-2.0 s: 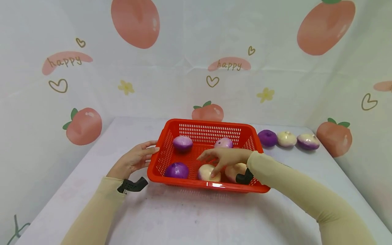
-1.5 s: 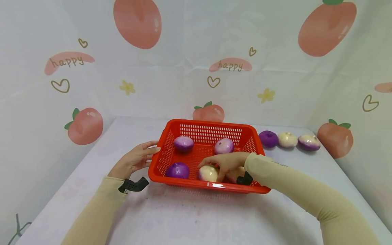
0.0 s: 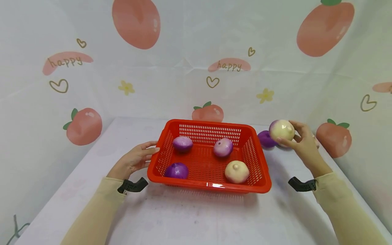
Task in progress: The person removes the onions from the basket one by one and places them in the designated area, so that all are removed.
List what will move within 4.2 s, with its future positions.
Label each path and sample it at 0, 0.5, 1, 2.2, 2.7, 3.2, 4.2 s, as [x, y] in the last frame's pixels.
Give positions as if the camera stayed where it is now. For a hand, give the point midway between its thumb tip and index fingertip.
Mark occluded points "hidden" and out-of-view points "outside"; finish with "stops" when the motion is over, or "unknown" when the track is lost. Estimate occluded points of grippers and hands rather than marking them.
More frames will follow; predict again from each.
cream and purple onion: [282, 132] [279, 152] [272, 156] stops
right hand: [283, 130] [280, 151] [274, 154] [273, 154] [273, 154] [273, 154] [256, 109]

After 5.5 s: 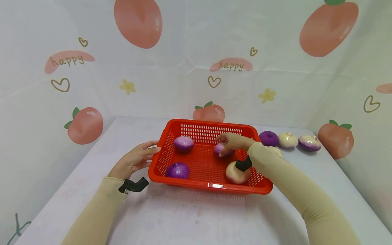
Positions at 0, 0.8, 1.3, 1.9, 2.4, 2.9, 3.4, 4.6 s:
purple onion with pale top: [224, 149] [229, 129] [268, 109] [300, 139] [302, 154] [298, 155] [294, 157] [293, 156]
right hand: [215, 148] [222, 127] [268, 106] [301, 135] [301, 153] unknown

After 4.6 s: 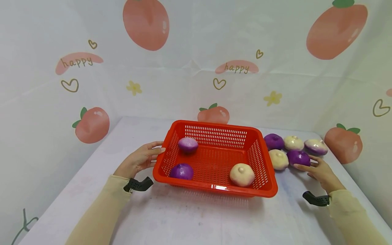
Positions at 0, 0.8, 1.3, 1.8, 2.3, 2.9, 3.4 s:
cream and purple onion: [242, 175] [242, 175] [242, 175] [242, 175] [242, 175] [241, 175] [242, 146]
right hand: [304, 161] [312, 149] [291, 114] [236, 135] [231, 163] [234, 174] [238, 144]

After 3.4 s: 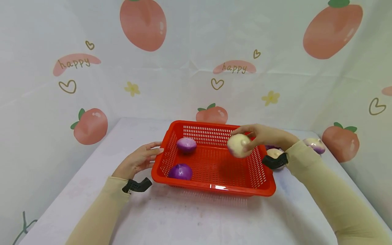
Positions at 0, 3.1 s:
cream and purple onion: [240, 146] [320, 163]
right hand: [236, 143] [325, 158]

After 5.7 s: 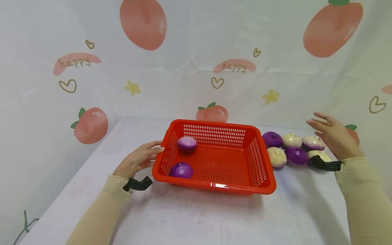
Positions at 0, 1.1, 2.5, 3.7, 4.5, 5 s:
deep purple onion: [181, 172] [181, 172] [182, 166] [286, 137] [283, 172] [282, 176]
right hand: [307, 114] [182, 147] [179, 165] [287, 135] [284, 171] [282, 175]

